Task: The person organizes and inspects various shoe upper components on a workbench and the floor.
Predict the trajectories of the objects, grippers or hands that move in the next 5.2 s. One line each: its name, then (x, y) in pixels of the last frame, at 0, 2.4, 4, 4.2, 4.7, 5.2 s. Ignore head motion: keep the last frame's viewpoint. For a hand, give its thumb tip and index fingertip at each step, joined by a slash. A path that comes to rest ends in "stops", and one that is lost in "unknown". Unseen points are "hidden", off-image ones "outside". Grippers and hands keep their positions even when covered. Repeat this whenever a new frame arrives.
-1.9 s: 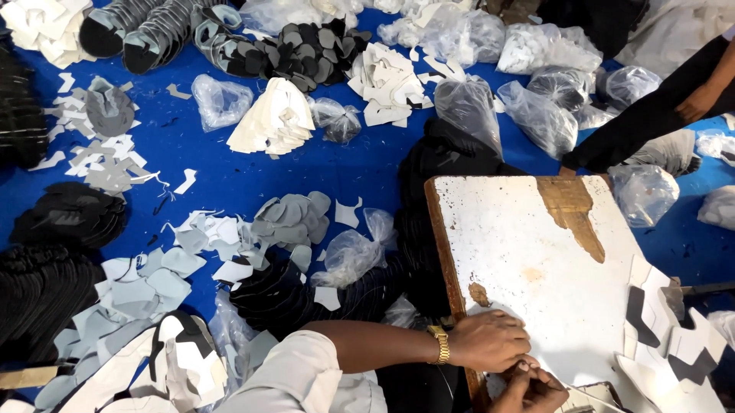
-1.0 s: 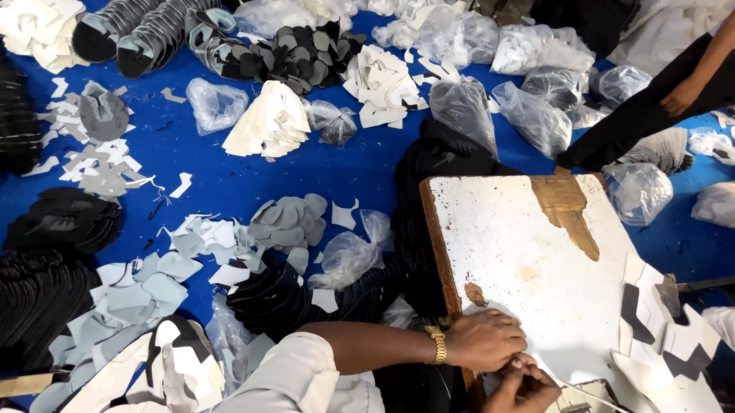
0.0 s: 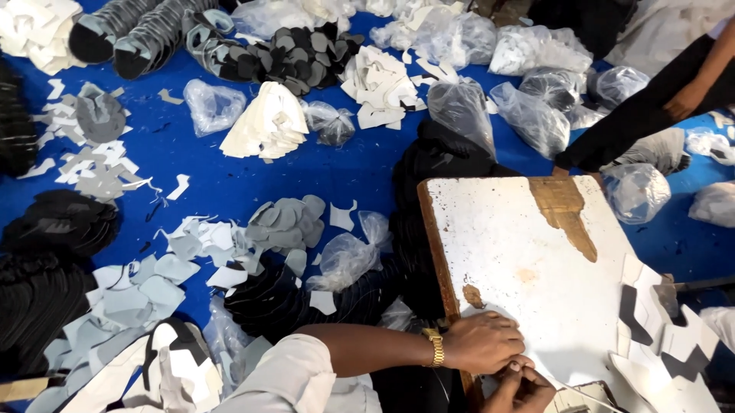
left hand: (520, 362)/(514, 354) (496, 363)/(491, 348) (494, 355)/(489, 342) (494, 349)/(489, 338) (500, 351)/(493, 341) (509, 357)/(501, 346)
right hand: (517, 364)/(529, 371) (486, 373)/(486, 375) unknown

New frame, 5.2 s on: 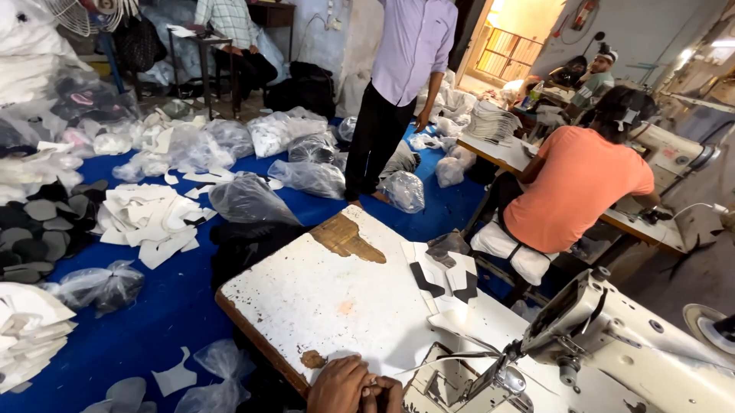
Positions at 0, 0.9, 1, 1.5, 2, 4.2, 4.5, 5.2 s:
left hand: (367, 375)/(360, 370) (367, 376)/(363, 369) (369, 375)/(364, 374) (374, 371)/(368, 371) (258, 264)/(236, 251) (225, 273)/(217, 289) (234, 276)/(229, 287) (232, 273)/(231, 283)
right hand: (369, 404)/(378, 398) (371, 387)/(380, 380) (374, 389)/(380, 382) (374, 386)/(380, 382) (373, 387)/(375, 378) unknown

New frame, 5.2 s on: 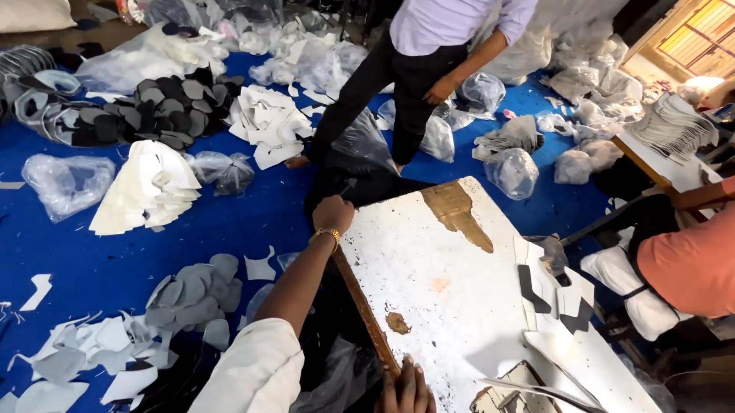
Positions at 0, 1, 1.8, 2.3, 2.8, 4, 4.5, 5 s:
right hand: (387, 380)/(389, 367) (384, 392)/(389, 370) (381, 396)/(386, 372) (378, 392)/(380, 373) (379, 397)/(386, 367) (382, 392)/(388, 366) stops

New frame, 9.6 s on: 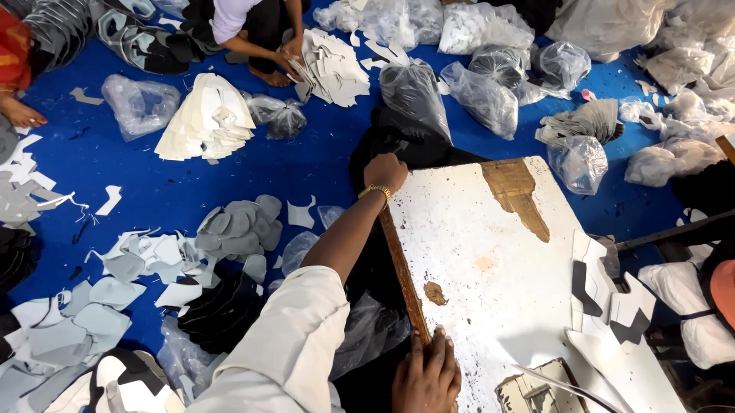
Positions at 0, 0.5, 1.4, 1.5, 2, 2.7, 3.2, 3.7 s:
left hand: (400, 161)/(395, 173) (400, 162)/(394, 177) (401, 161)/(396, 172) (401, 161)/(395, 176) (401, 161)/(396, 177) (407, 164)/(401, 169) (437, 199)/(432, 174) (438, 196)/(432, 171)

